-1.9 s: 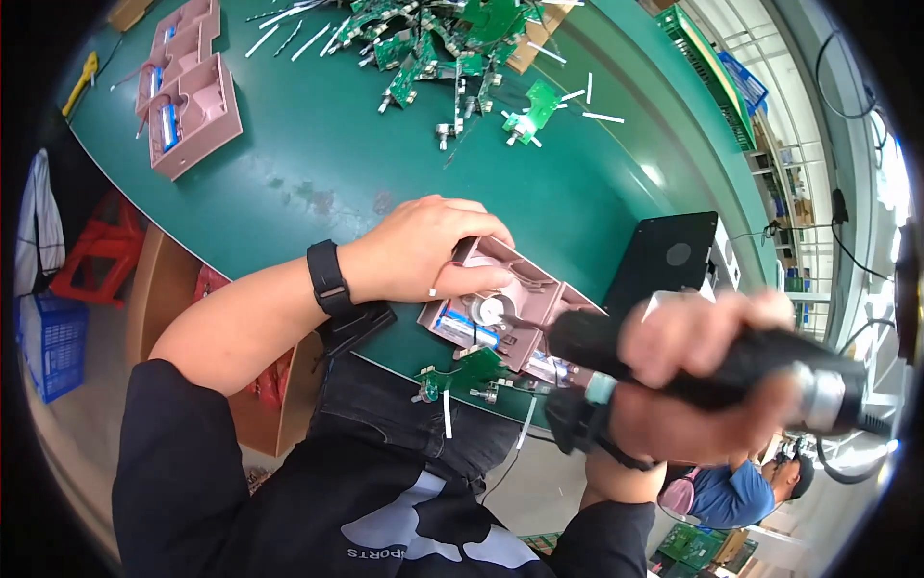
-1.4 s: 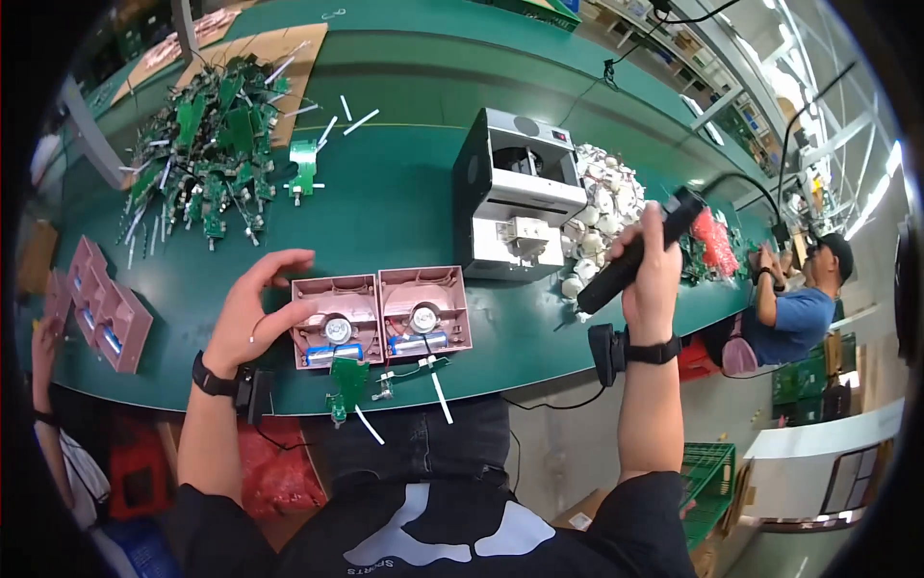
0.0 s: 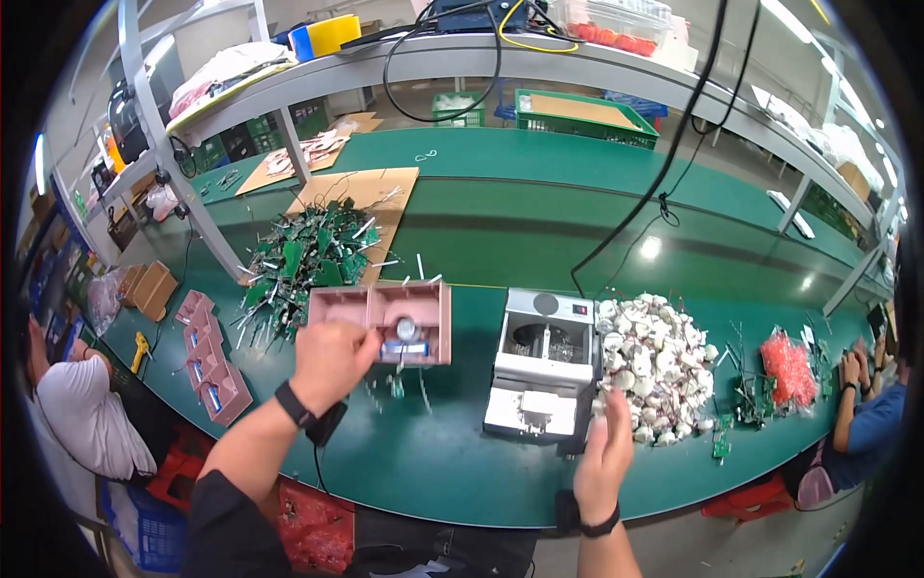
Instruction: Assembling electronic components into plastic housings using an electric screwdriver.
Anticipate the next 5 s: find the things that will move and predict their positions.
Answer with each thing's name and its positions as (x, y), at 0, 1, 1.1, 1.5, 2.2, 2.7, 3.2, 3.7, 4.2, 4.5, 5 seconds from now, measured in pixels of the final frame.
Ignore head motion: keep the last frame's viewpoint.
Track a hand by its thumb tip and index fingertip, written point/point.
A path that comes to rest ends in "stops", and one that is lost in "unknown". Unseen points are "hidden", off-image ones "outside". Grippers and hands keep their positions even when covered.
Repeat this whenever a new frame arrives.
pair of assembled pink housings: (380, 324) (496, 227) (503, 223) (538, 312) stops
pink housing with battery: (209, 368) (209, 368) (209, 368) (209, 368) (226, 383) (376, 438) (420, 450) (428, 460) stops
pink housing with battery: (225, 394) (225, 394) (225, 394) (225, 394) (266, 386) (436, 470) (488, 467) (486, 472) stops
green circuit board with knob: hidden hidden hidden hidden hidden hidden hidden hidden (306, 327) (288, 332) (451, 548)
left hand: (378, 335)/(361, 351) (502, 223)/(489, 228) (516, 226)/(501, 232) (348, 385)/(343, 381) (241, 390)/(236, 388) (406, 476)/(396, 461) (380, 446)/(378, 429) (383, 460)/(383, 447) (311, 331)/(301, 318) (296, 344)/(291, 330) (390, 531)/(401, 529)
right hand: (600, 419)/(606, 398) (543, 519)/(548, 526) (550, 514)/(554, 522) (559, 498)/(566, 511) (534, 510)/(542, 516) (487, 501)/(499, 478) (525, 498)/(534, 481) (536, 492)/(540, 482) (556, 509)/(560, 503) (558, 514)/(562, 509) (450, 553)/(466, 538)

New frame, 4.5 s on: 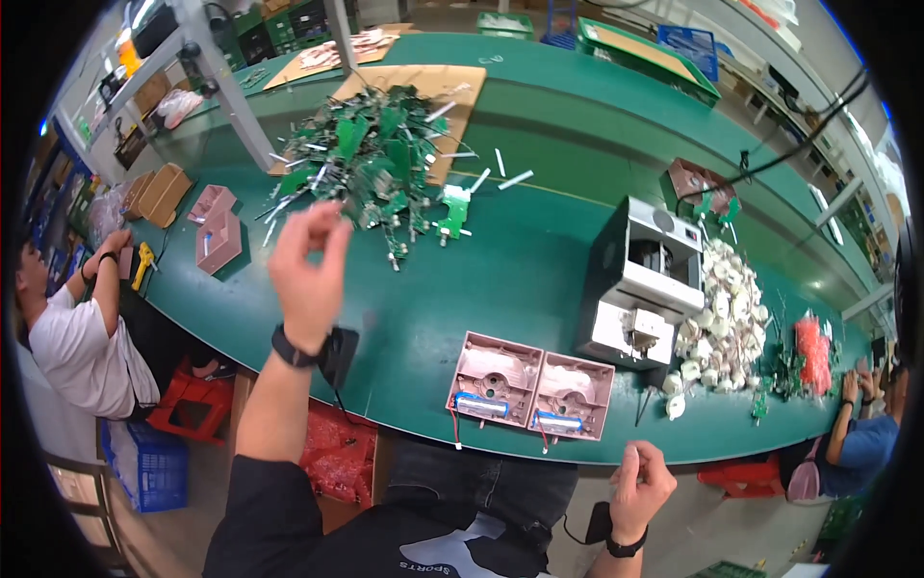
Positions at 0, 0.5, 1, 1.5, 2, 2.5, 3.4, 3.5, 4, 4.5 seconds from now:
pink housing with battery: (495, 380) (495, 380) (496, 373) (495, 379) (492, 381) (494, 387) (468, 392) (466, 394) (403, 386) (458, 370)
green circuit board with knob: (335, 217) (546, 488) (527, 527) (521, 523) (482, 533) (514, 529) (455, 482) (438, 490) (419, 481) (443, 441)
left hand: (344, 232)/(339, 214) (472, 473)/(496, 471) (465, 414)/(465, 308) (466, 418)/(461, 322) (465, 419)/(459, 324) (468, 425)/(461, 330) (438, 448)/(414, 327) (437, 456)/(413, 327) (385, 456)/(340, 288) (442, 423)/(417, 312)
right hand: (628, 445)/(630, 440) (536, 493)/(555, 474) (510, 530)/(523, 504) (503, 520)/(515, 494) (483, 532)/(487, 512) (499, 533)/(508, 511) (455, 484)/(452, 466) (448, 488)/(443, 472) (475, 452)/(486, 424) (465, 447)/(466, 446)

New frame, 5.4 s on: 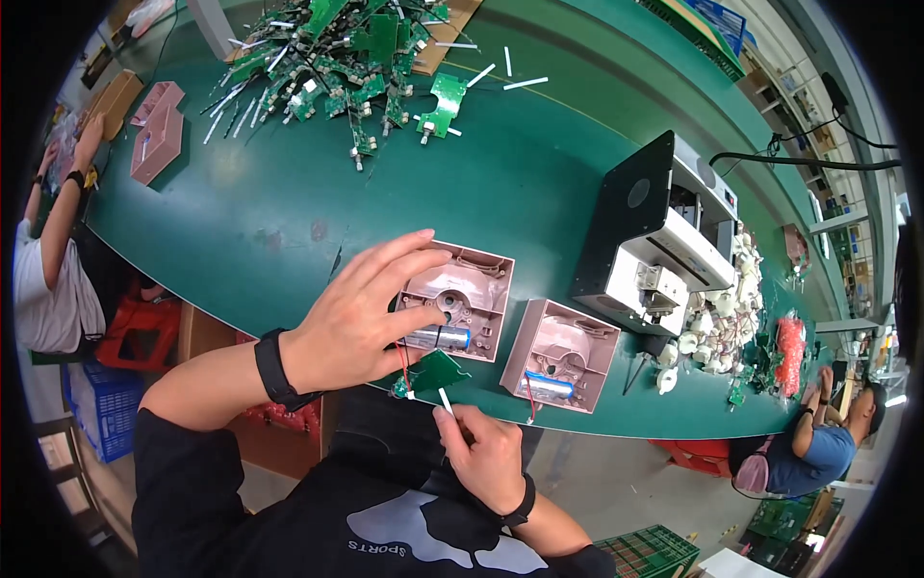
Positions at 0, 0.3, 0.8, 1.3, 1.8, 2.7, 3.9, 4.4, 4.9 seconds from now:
pink housing with battery: (562, 357) (562, 357) (562, 357) (562, 357) (562, 357) (562, 357) (571, 358) (577, 368) (587, 397)
green circuit board with knob: hidden hidden hidden hidden (340, 86) (645, 570) (551, 555) (535, 544) (521, 520)
left hand: (412, 350)/(431, 320) (409, 356)/(439, 324) (403, 350)/(441, 323) (380, 308)/(419, 269) (324, 99)/(330, 82) (468, 210)/(458, 180) (521, 389)/(604, 320) (527, 395)/(610, 341) (515, 432)/(576, 412)
right hand: (439, 412)/(447, 416) (435, 425)/(444, 424) (425, 429)/(435, 416) (458, 456)/(472, 448) (472, 475)/(483, 464) (537, 546)/(536, 504) (494, 524)/(525, 518) (487, 517)/(516, 512) (479, 503)/(506, 496)

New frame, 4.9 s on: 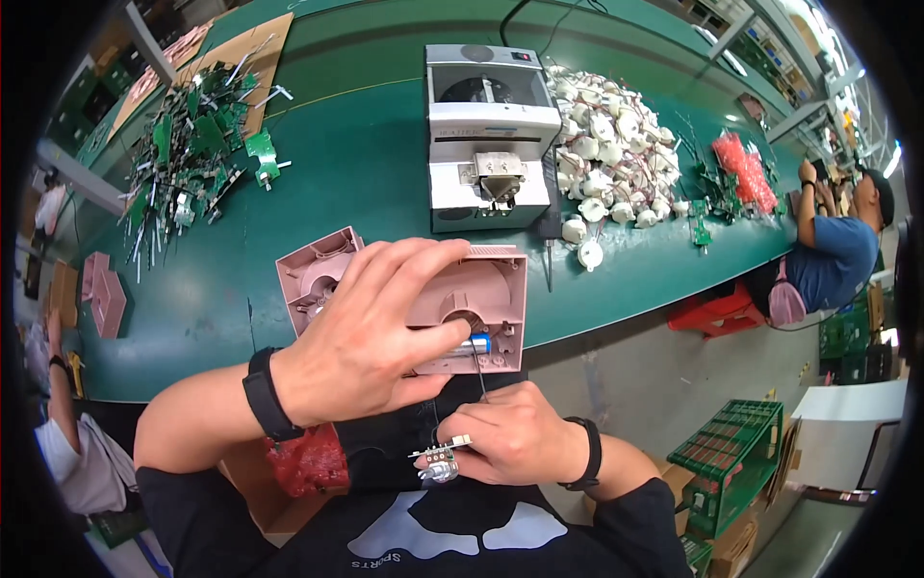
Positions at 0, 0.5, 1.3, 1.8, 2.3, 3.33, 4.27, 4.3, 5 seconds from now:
pink housing with battery: (465, 309) (460, 310) (443, 316) (451, 293) (438, 280) (429, 283) stops
green circuit board with knob: (440, 454) (415, 471) (434, 416) (450, 370) (442, 359) (446, 352) stops
small white motor: (591, 254) (591, 254) (591, 254) (591, 254) (591, 254) (591, 254) (535, 359) (516, 380) (545, 408)
small white motor: (575, 230) (575, 230) (575, 230) (575, 230) (575, 230) hidden hidden hidden (488, 419)
left hand: (426, 374)/(455, 327) (411, 375)/(446, 347) (412, 387)/(440, 355) (429, 349)/(445, 320) (415, 338)/(428, 310) (415, 359)/(431, 304) (510, 359)/(549, 388) (503, 350)/(544, 378) (496, 376)/(506, 401)
right hand: (440, 458)/(455, 440) (430, 448)/(433, 434) (471, 361)/(457, 347) (471, 370)/(464, 371) (461, 367)/(471, 371) (605, 237)/(611, 208) (538, 365)/(541, 321) (526, 377)/(529, 337) (527, 431)/(539, 388)

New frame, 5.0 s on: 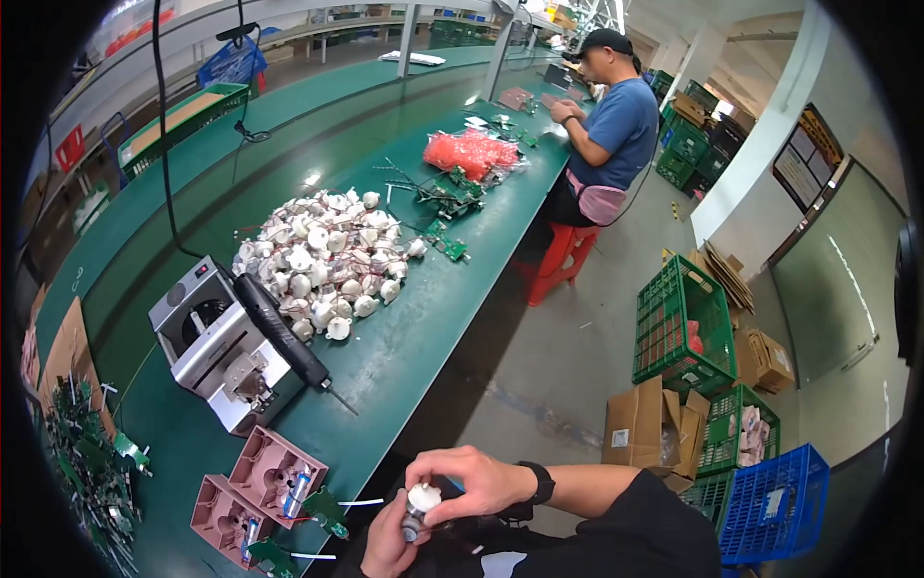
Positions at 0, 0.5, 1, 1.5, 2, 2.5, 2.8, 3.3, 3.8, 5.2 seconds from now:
small white motor: (423, 499) (437, 504) (435, 512) (430, 529) (403, 544) (315, 482) (275, 475) (278, 482) (286, 478) (280, 483)
small white motor: (411, 527) (416, 522) (422, 535) (424, 548) (407, 566) (386, 559) hidden hidden hidden outside
left hand: (396, 492)/(422, 500) (435, 508)/(437, 499) (425, 503)/(439, 496) (418, 517)/(433, 509) (410, 534)/(421, 520) (430, 558)/(435, 543) outside/(409, 564) (379, 539)/(323, 494) (367, 533)/(319, 492) outside/(270, 556)
right hand: (429, 521)/(409, 487) (441, 519)/(444, 492) (446, 506)/(454, 493) (437, 538)/(427, 515) (420, 554)/(415, 532) (360, 480)/(328, 456) (319, 469)/(280, 456) (311, 473)/(277, 467) (325, 480)/(300, 480) outside/(262, 577)

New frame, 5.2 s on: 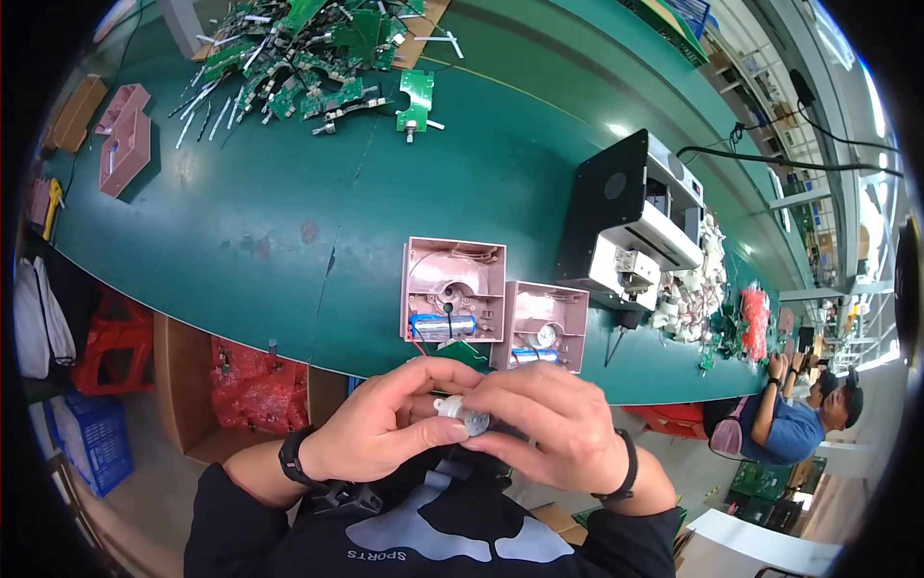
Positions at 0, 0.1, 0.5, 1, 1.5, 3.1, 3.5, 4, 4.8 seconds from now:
pink housing with battery: (453, 290) (453, 290) (451, 286) (454, 268) (443, 282) stops
small white motor: (462, 415) (465, 381) (447, 304) stops
left hand: (453, 422)/(471, 369) (434, 385)/(446, 329) (412, 293)/(414, 228) (413, 290)/(433, 227) (404, 255)/(422, 208) (286, 183)/(297, 158) (276, 168)/(263, 165) (269, 185)/(287, 155) (398, 201)/(403, 192)
right hand: (474, 432)/(476, 397) (481, 401)/(482, 364) (473, 328)/(462, 306) (454, 332)/(458, 309) (597, 407)/(591, 407) (561, 383)/(565, 380) (665, 360)/(667, 371) (667, 363)/(669, 375) (666, 283)/(674, 275)

